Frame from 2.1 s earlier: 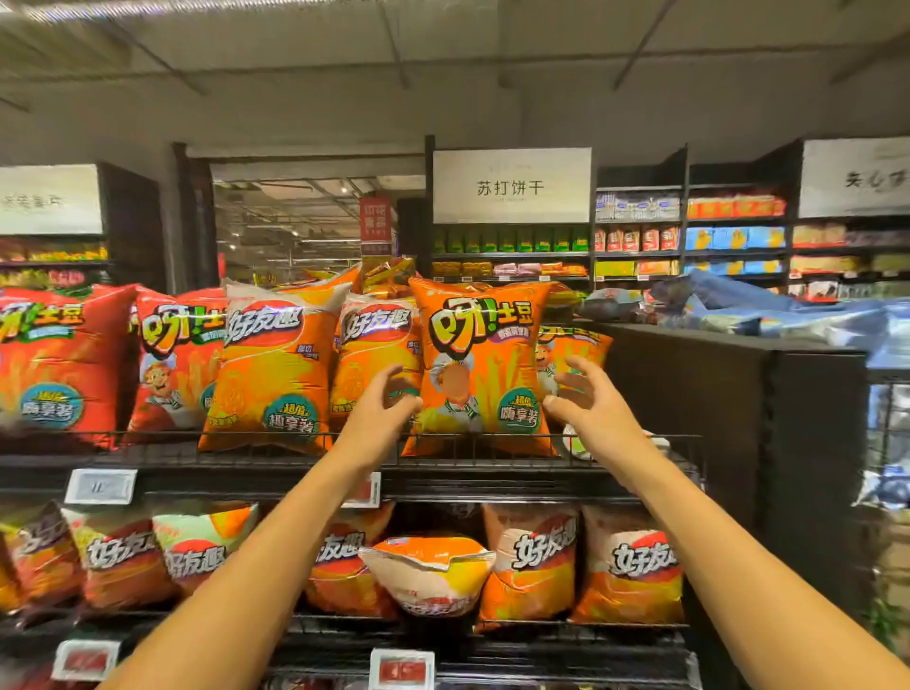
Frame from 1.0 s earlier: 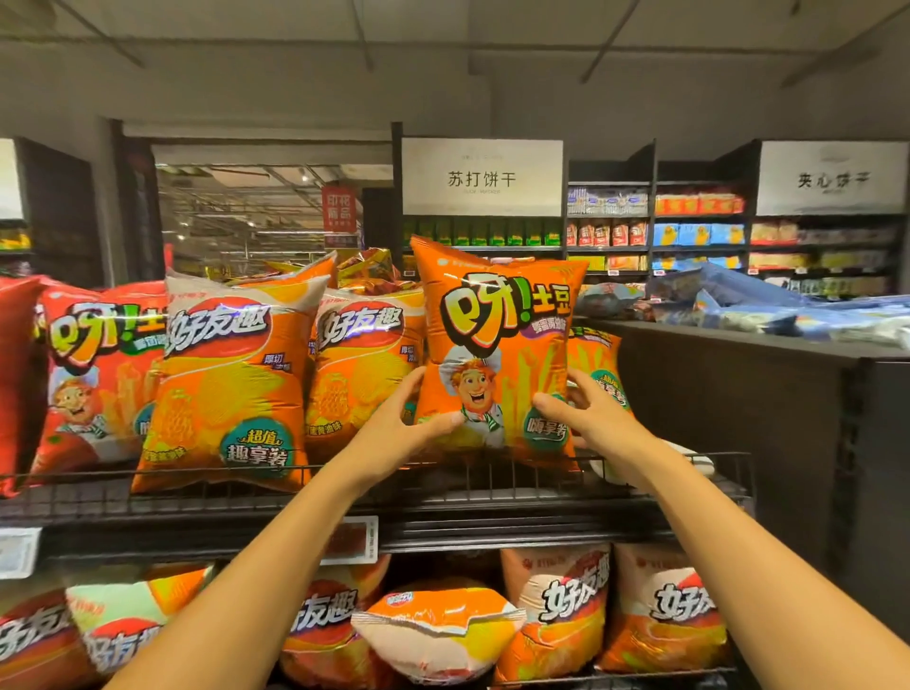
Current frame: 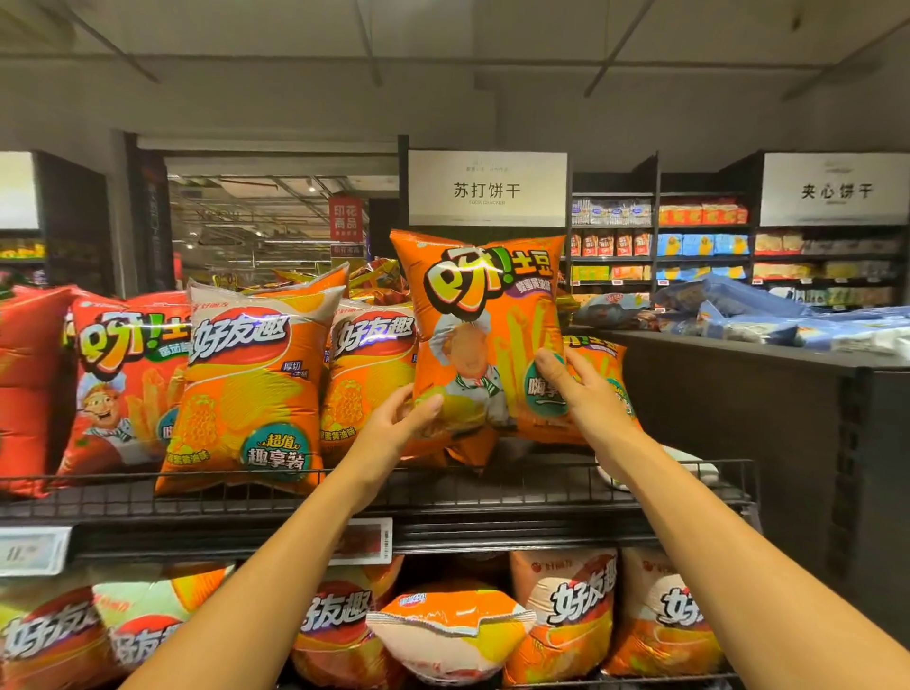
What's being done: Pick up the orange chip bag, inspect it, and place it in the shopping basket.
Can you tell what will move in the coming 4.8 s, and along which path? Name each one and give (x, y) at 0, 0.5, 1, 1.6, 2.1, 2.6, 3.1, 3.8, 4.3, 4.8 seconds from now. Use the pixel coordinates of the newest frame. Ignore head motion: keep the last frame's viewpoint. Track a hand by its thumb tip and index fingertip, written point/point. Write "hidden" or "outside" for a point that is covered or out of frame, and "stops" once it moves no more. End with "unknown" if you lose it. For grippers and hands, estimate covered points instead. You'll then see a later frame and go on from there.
orange potato stick bag with cartoon chef: (486, 339) (523, 351) (532, 359) (522, 350) (542, 315) (474, 331) (462, 341) (416, 355) (412, 362) (465, 354)
left hand: (446, 399)/(443, 386) (478, 421)/(461, 382) (486, 435)/(465, 382) (461, 405)/(451, 383) (484, 388)/(444, 340) (463, 352)/(445, 331) (421, 356)/(465, 358) (366, 400)/(407, 374) (351, 421)/(376, 380) (399, 440)/(390, 346)
right hand: (543, 352)/(546, 344) (605, 364)/(570, 371) (617, 372)/(575, 376) (564, 382)/(575, 362) (533, 357)/(592, 311) (531, 362)/(540, 317) (490, 387)/(544, 322) (481, 378)/(532, 334) (450, 436)/(481, 372) (491, 453)/(507, 372)

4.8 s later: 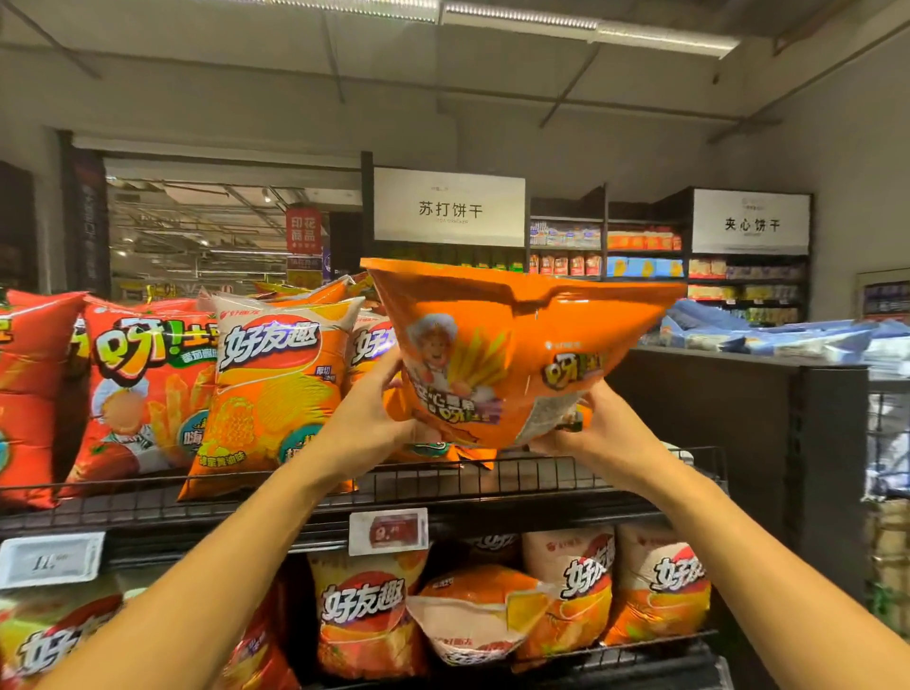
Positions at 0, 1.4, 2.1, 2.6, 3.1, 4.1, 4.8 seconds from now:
orange potato stick bag with cartoon chef: (505, 356) (550, 369) (546, 370) (546, 359) (557, 324) (539, 330) (544, 340)
left hand: (457, 429)/(442, 349) (527, 339)/(525, 351) (521, 377)/(508, 374) (526, 393)/(472, 352) (587, 356)/(501, 322) (567, 369)/(506, 334) (514, 370)/(493, 343)
right hand: (526, 441)/(534, 372) (617, 341)/(577, 369) (610, 359)/(575, 378) (610, 384)/(582, 373) (587, 362)/(592, 343) (585, 361)/(597, 321) (588, 377)/(584, 356)

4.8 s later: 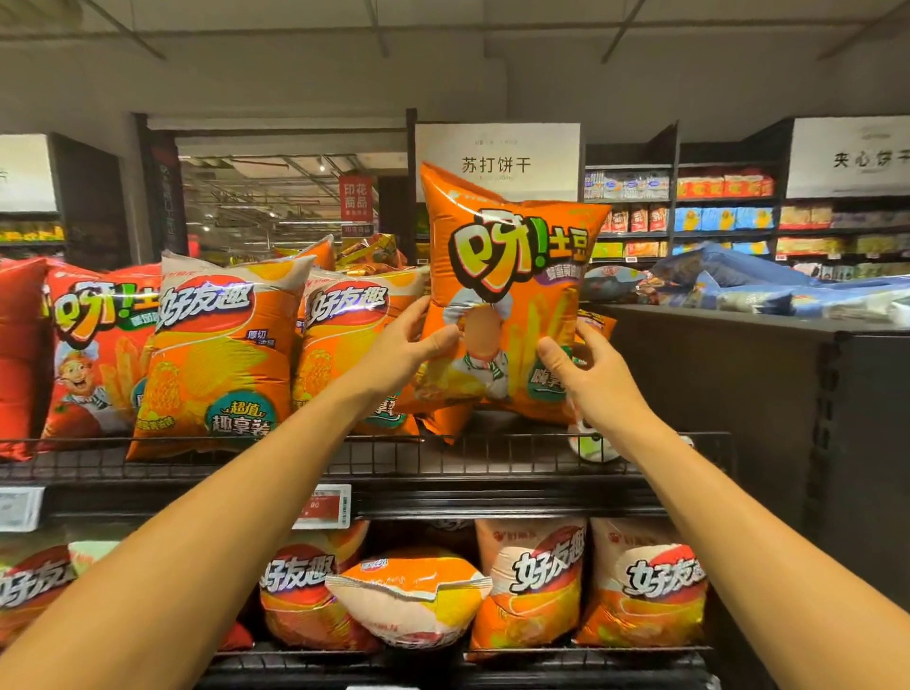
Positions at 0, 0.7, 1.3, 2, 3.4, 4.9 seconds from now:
orange potato stick bag with cartoon chef: (505, 299) (486, 353) (489, 365) stops
orange and cream chip bag: (220, 356) (220, 356) (220, 356) (220, 356) (212, 308) outside
left hand: (458, 334)/(447, 304) (443, 365)/(423, 349) (424, 388)/(395, 359) (150, 400)/(167, 400) (134, 374)/(149, 342) outside
right hand: (540, 343)/(558, 319) (521, 369)/(542, 350) (524, 375)/(565, 335) (355, 355)/(352, 335) (197, 393)/(267, 326) outside

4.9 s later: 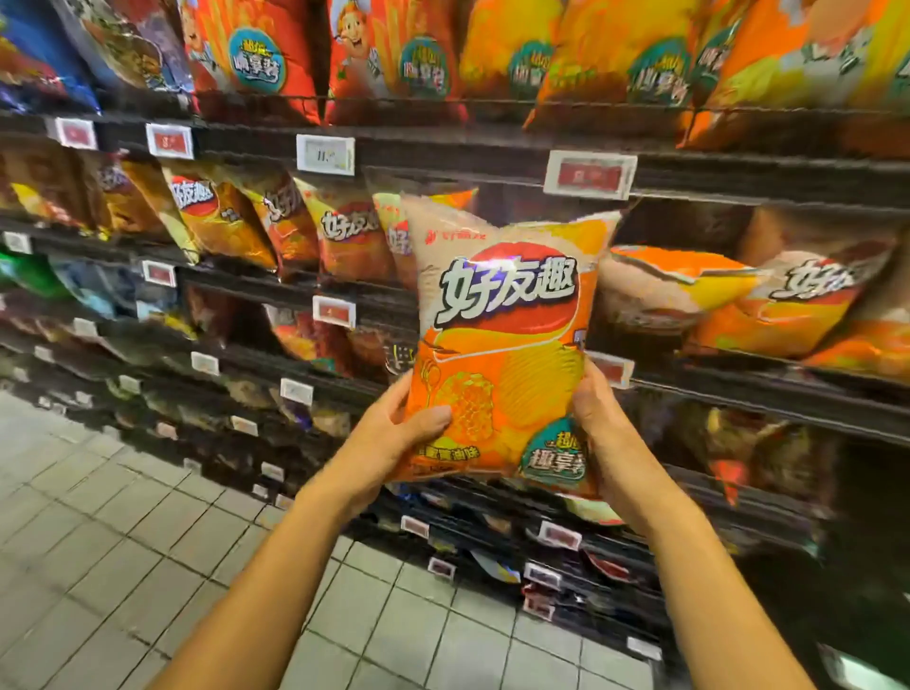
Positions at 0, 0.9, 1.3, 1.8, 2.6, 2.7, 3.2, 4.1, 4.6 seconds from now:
orange and cream chip bag: (500, 346) (432, 451) (399, 471) (399, 489) (415, 480) (420, 478) (450, 445) (471, 441) (481, 443)
left hand: (461, 419)/(455, 374) (388, 484)/(394, 454) (356, 490)/(375, 460) (357, 494)/(383, 474) (363, 461)/(394, 460) (372, 460)/(402, 461) (401, 441)/(414, 431) (414, 490)/(424, 441) (425, 490)/(444, 421)
right hand: (550, 372)/(548, 350) (475, 449)/(465, 444) (442, 475)/(440, 469) (422, 499)/(437, 484) (453, 485)/(465, 469) (453, 478)/(463, 462) (466, 463)/(502, 436) (489, 524)/(523, 439) (523, 483)/(541, 427)

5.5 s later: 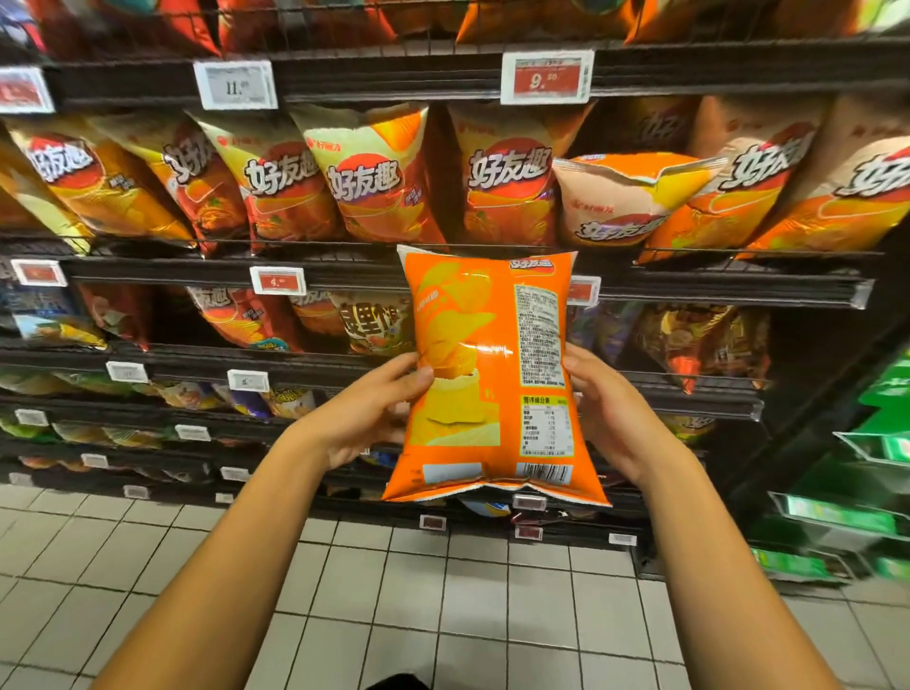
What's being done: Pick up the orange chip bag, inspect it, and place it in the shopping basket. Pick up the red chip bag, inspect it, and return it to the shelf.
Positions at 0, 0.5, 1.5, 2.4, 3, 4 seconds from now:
orange and cream chip bag: (492, 376) (550, 497) hidden hidden outside hidden
left hand: (437, 374)/(448, 361) (490, 487)/(523, 460) unknown
right hand: (558, 362)/(534, 346) (627, 527)/(608, 500) unknown

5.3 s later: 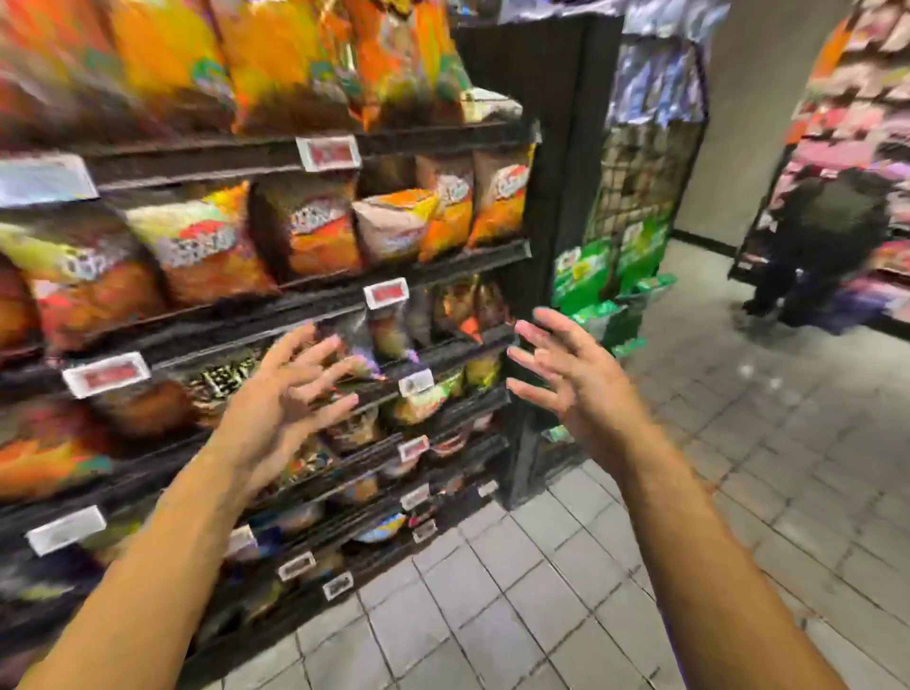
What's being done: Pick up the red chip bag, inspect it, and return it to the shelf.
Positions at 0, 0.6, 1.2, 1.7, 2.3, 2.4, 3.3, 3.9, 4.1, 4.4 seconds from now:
left hand: (317, 374)/(318, 331) outside outside outside outside outside outside outside outside outside
right hand: (529, 363)/(532, 317) outside outside outside outside outside outside outside outside outside

